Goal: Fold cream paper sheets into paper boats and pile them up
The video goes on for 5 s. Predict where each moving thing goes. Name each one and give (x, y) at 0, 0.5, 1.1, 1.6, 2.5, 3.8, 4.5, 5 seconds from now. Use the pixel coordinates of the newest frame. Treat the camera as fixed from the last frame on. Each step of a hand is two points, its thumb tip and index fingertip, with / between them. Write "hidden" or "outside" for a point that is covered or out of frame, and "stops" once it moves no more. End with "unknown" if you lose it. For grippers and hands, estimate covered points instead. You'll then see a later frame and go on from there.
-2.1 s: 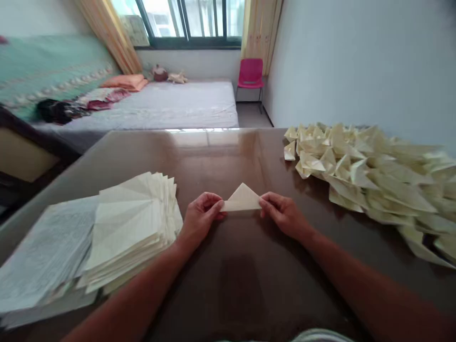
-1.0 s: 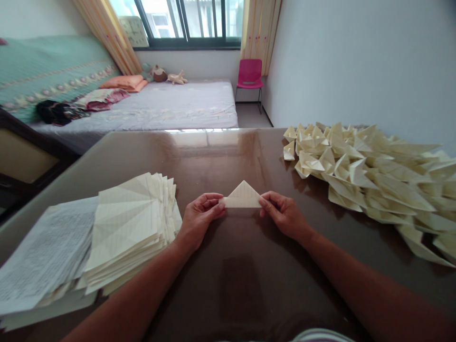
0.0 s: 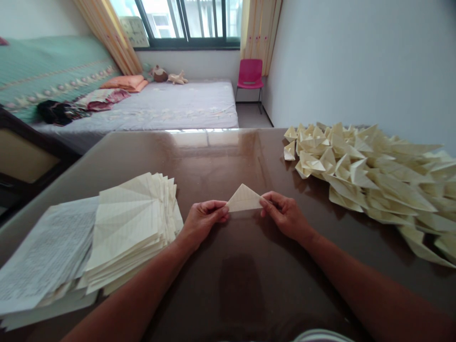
folded cream paper: (243, 199) (242, 202) (241, 204) (241, 205) (241, 205) (240, 217) (246, 226) (245, 230)
left hand: (231, 209)/(230, 206) (229, 206)/(225, 216) (229, 205)/(220, 220) (229, 207)/(220, 224) (227, 206)/(217, 224) (238, 222)/(242, 202) (239, 225)/(248, 206) (235, 233)/(242, 200)
right hand: (261, 202)/(261, 210) (260, 204)/(260, 215) (259, 206)/(260, 217) (256, 209)/(260, 222) (258, 208)/(267, 221) (249, 227)/(260, 236) (251, 233)/(243, 205) (257, 233)/(239, 212)

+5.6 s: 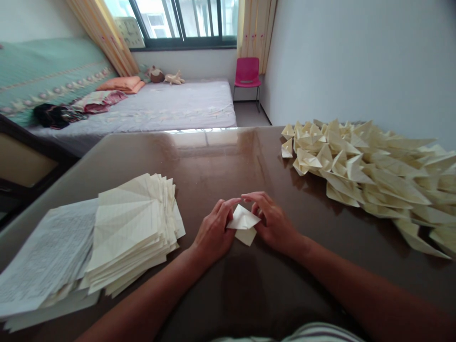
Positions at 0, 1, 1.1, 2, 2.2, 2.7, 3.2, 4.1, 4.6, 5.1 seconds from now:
left hand: (230, 224)/(240, 203) (236, 231)/(241, 225) (235, 231)/(242, 225) (238, 236)/(242, 230) (238, 237)/(241, 231) (236, 236)/(237, 232) (241, 236)/(244, 230) (238, 221)/(239, 220) (237, 216)/(239, 208) (243, 230)/(248, 221)
right hand: (256, 221)/(243, 200) (265, 221)/(249, 219) (264, 222)/(248, 217) (246, 245)/(236, 213) (246, 244)/(235, 216) (252, 251)/(238, 222) (254, 245)/(240, 221) (254, 216)/(253, 219) (253, 212)/(253, 210) (252, 212)/(251, 213)

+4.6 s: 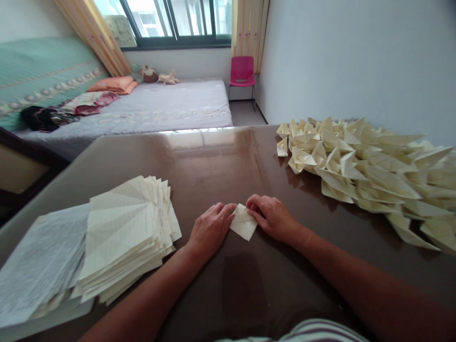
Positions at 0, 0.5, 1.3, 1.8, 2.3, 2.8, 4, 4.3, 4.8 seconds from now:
folded cream paper: (243, 222) (245, 222) (245, 222) (243, 222) (243, 221) (244, 220) (249, 205) (250, 217) (251, 213)
left hand: (233, 216)/(236, 209) (240, 231)/(245, 221) (231, 228)/(233, 224) (231, 224)/(230, 227) (231, 223)/(230, 225) (240, 221)/(237, 218) (247, 219)/(238, 209) (243, 225)/(247, 223) (243, 214)/(245, 207)
right hand: (250, 212)/(249, 210) (248, 212)/(248, 212) (267, 226)/(258, 227) (256, 223)/(257, 220) (250, 214)/(253, 209) (255, 213)/(254, 210) (252, 215)/(251, 207) (261, 220)/(255, 218) (258, 212)/(260, 216)

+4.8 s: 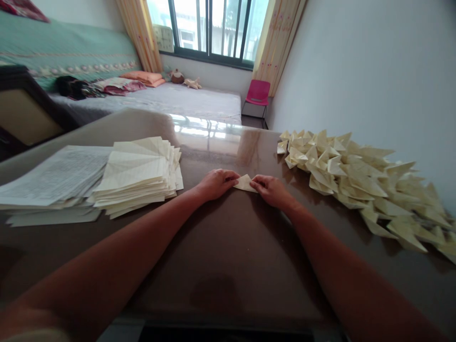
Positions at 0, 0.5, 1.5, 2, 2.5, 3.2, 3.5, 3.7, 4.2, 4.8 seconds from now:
folded cream paper: (245, 184) (243, 185) (243, 185) (243, 185) (244, 183) (245, 184) (245, 182) (245, 182) (244, 191) (239, 196)
left hand: (238, 181)/(240, 180) (236, 180)/(238, 180) (230, 188)/(234, 193) (227, 190)/(232, 192) (234, 185)/(236, 180) (237, 182)/(239, 178) (239, 177)/(238, 174) (241, 179)/(240, 176) (244, 181)/(242, 179) (242, 182)/(242, 182)
right hand: (251, 184)/(252, 190) (251, 185)/(251, 183) (257, 195)/(251, 189) (258, 194)/(256, 196) (248, 190)/(247, 176) (246, 186)/(243, 182) (253, 174)/(249, 170) (243, 184)/(240, 173) (244, 185)/(236, 179) (244, 197)/(234, 190)

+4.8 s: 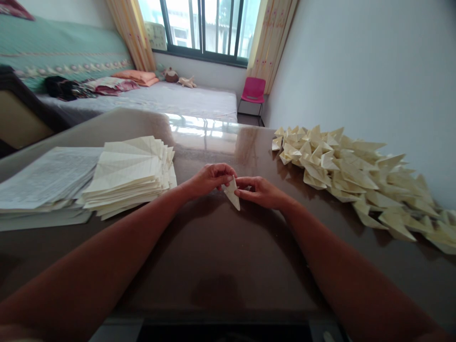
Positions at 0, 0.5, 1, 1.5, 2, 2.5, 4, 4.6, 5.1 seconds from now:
left hand: (235, 179)/(235, 179) (237, 182)/(237, 182) (240, 182)/(237, 172) (232, 184)/(232, 181) (230, 192)/(234, 193) (233, 190)/(234, 185) (234, 194)/(229, 186) (236, 184)/(234, 185) (237, 179)/(237, 181)
right hand: (237, 194)/(227, 187) (239, 197)/(228, 191) (240, 184)/(234, 173) (240, 186)/(237, 180) (245, 192)/(241, 191) (238, 193)/(240, 190) (238, 194)/(237, 183) (237, 189)/(237, 185) (238, 182)/(242, 190)

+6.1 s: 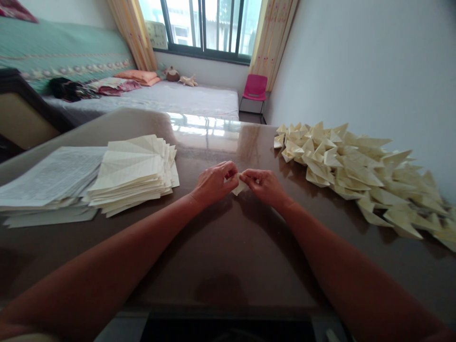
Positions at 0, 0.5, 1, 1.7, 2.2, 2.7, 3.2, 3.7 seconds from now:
folded cream paper: (240, 185) (241, 179) (242, 168) (242, 169) (242, 169) (247, 169) (240, 171) (239, 175)
left hand: (236, 177)/(235, 177) (231, 171)/(230, 172) (226, 167)/(223, 168) (238, 176)/(228, 177) (235, 170)/(227, 174) (239, 173)/(230, 175) (230, 177)/(227, 176) (225, 177)/(227, 176)
right hand: (241, 177)/(243, 185) (246, 172)/(245, 180) (259, 160)/(259, 164) (251, 164)/(251, 166) (252, 161)/(253, 165) (242, 174)/(247, 177) (249, 169)/(248, 171) (250, 174)/(250, 172)

